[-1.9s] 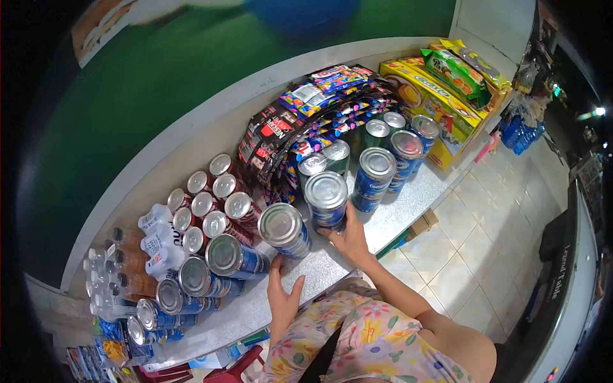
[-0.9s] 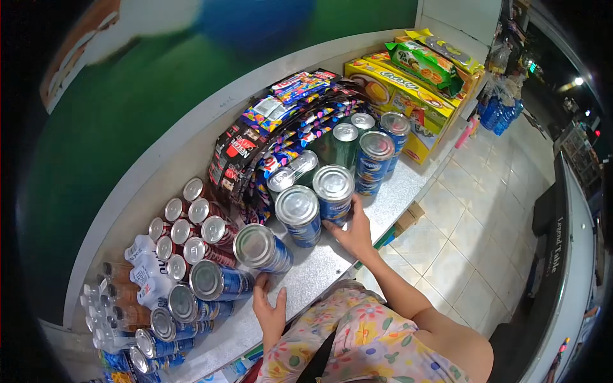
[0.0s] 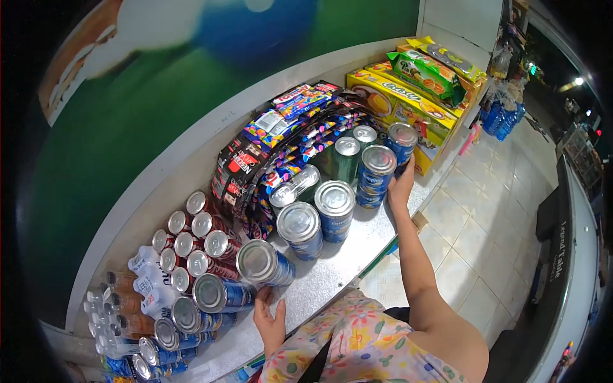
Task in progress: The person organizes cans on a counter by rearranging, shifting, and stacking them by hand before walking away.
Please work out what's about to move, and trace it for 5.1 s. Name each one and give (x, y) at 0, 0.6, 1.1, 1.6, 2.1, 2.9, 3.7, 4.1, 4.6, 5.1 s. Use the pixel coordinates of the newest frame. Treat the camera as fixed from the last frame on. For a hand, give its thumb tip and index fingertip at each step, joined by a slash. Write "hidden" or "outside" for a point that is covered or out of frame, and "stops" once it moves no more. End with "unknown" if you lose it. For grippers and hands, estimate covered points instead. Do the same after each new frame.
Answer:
left hand: (283, 302)/(267, 288) (284, 303)/(270, 291) (276, 315)/(277, 314) (342, 342)/(341, 337) (350, 341)/(352, 331) (364, 343)/(371, 325) (377, 362)/(390, 337) (382, 367)/(397, 338) (375, 381)/(392, 344) (287, 268)/(232, 268)
right hand: (390, 170)/(412, 152) (397, 179)/(421, 169) (362, 197)/(390, 177) (362, 197)/(392, 177) (363, 196)/(392, 177) stops

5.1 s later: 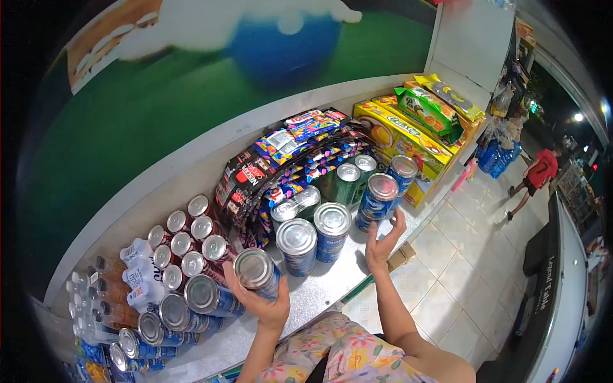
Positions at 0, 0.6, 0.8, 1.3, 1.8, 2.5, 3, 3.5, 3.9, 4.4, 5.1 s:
stack of two blue cans: (331, 233) (332, 231) (339, 226) (351, 218) (349, 223) (352, 218) stops
stack of two blue cans: (297, 247) (297, 247) (297, 247) (297, 247) (297, 247) (299, 247) (318, 240) stops
stack of two blue cans: (259, 274) (258, 274) (258, 273) (258, 274) (258, 275) (254, 274) (255, 276) (255, 277) (276, 261) (279, 261) (272, 271)
left hand: (282, 279)/(231, 271) (282, 284)/(242, 271) (282, 285)/(241, 271) (284, 283)/(243, 272) (283, 282)/(245, 271) (281, 282)/(245, 272) (276, 284)/(241, 272) (273, 282)/(244, 272) (296, 275)/(266, 256) (303, 278)/(271, 257) (249, 318)/(206, 318)
right hand: (371, 223)/(398, 209) (318, 253)/(342, 223) (324, 247)/(350, 221) (335, 235)/(361, 215) (335, 242)/(359, 218) (295, 273)/(318, 236) (308, 269)/(332, 234) (310, 269)/(333, 234) (311, 267)/(333, 233) (309, 266)/(325, 241) (310, 267)/(325, 242)

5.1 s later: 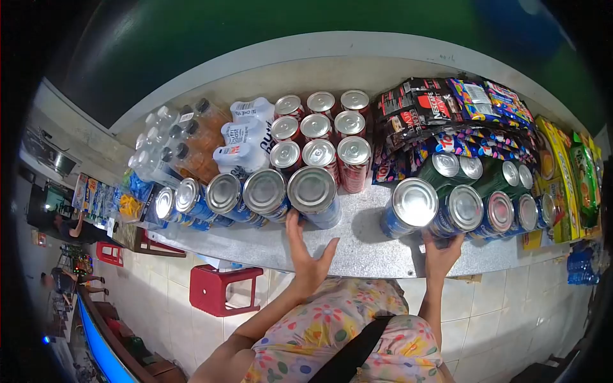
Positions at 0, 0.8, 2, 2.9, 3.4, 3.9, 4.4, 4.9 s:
stack of two blue cans: (456, 214) (447, 224) stops
blue can with silver lid: (312, 192) (312, 192) (429, 188) (427, 188) (427, 187) (442, 195) (431, 188) (429, 188)
blue can with silver lid: (325, 215) (325, 215) (323, 204) (357, 212) (350, 215) stops
left hand: (336, 240)/(293, 214) (336, 241)/(298, 216) (335, 242)/(325, 215) (367, 233)/(338, 197) (286, 221)/(245, 206) (293, 210)/(256, 202) (297, 228)/(261, 212) (297, 226)/(261, 211)
right hand: (423, 231)/(450, 219) (345, 249)/(367, 205) (401, 210)/(464, 170) (428, 227)/(477, 188) (404, 216)/(469, 176) (405, 207)/(484, 179) (393, 203)/(465, 169) (330, 238)/(338, 196)

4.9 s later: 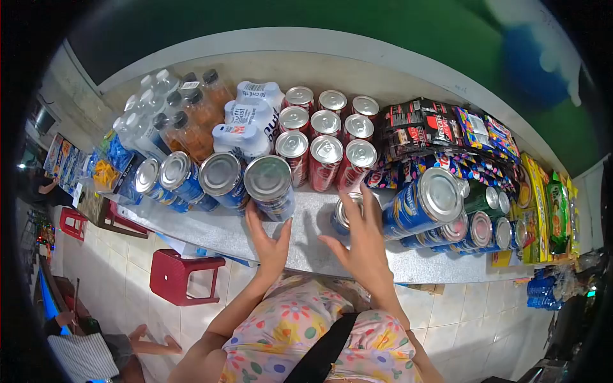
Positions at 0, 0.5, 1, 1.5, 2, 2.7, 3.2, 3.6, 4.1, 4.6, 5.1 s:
blue can with silver lid: (348, 214) (330, 214) (322, 219) (322, 219) (331, 221) stops
blue can with silver lid: (269, 181) (269, 181) (267, 182) (348, 202) (340, 200) (354, 196) (349, 197) stops
blue can with silver lid: (279, 208) (279, 208) (279, 208) (277, 199) (295, 203) (289, 206) (289, 213) stops
blue can with silver lid: (222, 177) (222, 177) (222, 177) (222, 177) (222, 177) (222, 177) (222, 178) (267, 186) (287, 188) stops
left hand: (288, 220)/(253, 199) (286, 222)/(253, 199) (284, 225)/(254, 201) (288, 220)/(252, 196) (308, 220)/(275, 191) (302, 224)/(264, 194) (250, 189)/(203, 171) (296, 211)/(245, 173) (309, 214)/(263, 179) (195, 184)/(155, 188) (199, 181)/(155, 186)
right hand: (329, 235)/(345, 195) (312, 221)/(325, 185) (256, 208)/(280, 155) (324, 220)/(374, 176) (314, 226)/(350, 189) (321, 222)/(364, 191) (328, 228)/(376, 190) (336, 233)/(374, 191) (338, 230)/(373, 192) (346, 230)/(372, 191) (346, 225)/(373, 191)

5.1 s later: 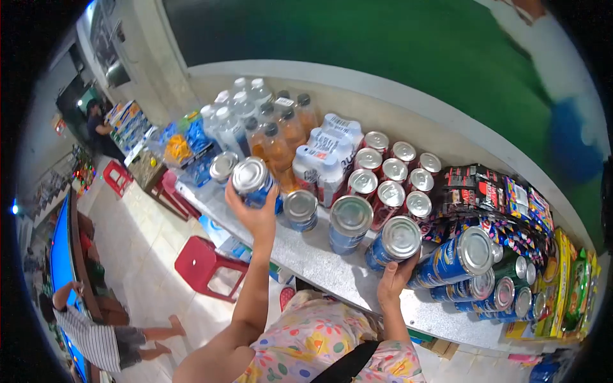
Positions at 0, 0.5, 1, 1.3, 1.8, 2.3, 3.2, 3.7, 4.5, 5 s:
blue can with silver lid: (253, 181) (298, 192) stops
blue can with silver lid: (224, 169) (224, 169) (224, 169) (224, 169) (224, 169) (227, 170) (259, 185) (259, 185) (250, 181) (241, 181)
left hand: (273, 187)/(232, 177) (313, 210)/(276, 183) (278, 211)/(249, 193) (278, 207)/(250, 193) (272, 213)/(242, 200) (243, 178)/(214, 166) (278, 209)/(252, 180) (276, 214)/(256, 193) (264, 206)/(248, 187) (256, 205)/(248, 197)
right hand: (392, 261)/(420, 239) (393, 263)/(418, 240) (398, 264)/(418, 239) (399, 264)/(416, 239) (396, 263)/(418, 240) (398, 264)/(417, 243) (400, 263)/(417, 242) (399, 264)/(418, 243) (395, 263)/(415, 240) (364, 259)/(411, 233)

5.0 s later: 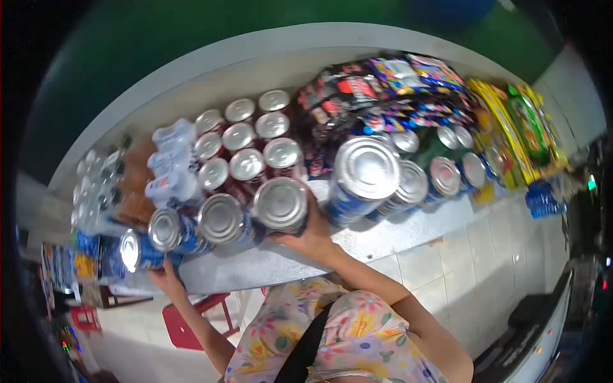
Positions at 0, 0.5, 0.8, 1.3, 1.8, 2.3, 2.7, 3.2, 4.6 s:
blue can with silver lid: (365, 172) (365, 172) (365, 172) (368, 175) (257, 291) (149, 308) (117, 257) (119, 254) (113, 252)
left hand: (163, 259)/(155, 256) (163, 259)/(152, 254) (162, 258)/(154, 253) (167, 259)/(150, 255) (264, 337)/(234, 263) (157, 323)/(137, 299) (125, 254)/(107, 263) (130, 251)/(113, 266) (128, 257)/(114, 264)
right hand: (271, 242)/(298, 183) (342, 278)/(338, 232) (374, 221)/(435, 158) (352, 181)/(397, 146) (262, 336)/(246, 249) (320, 287)/(285, 219) (337, 244)/(303, 194) (282, 220)/(287, 169) (264, 238)/(294, 174)

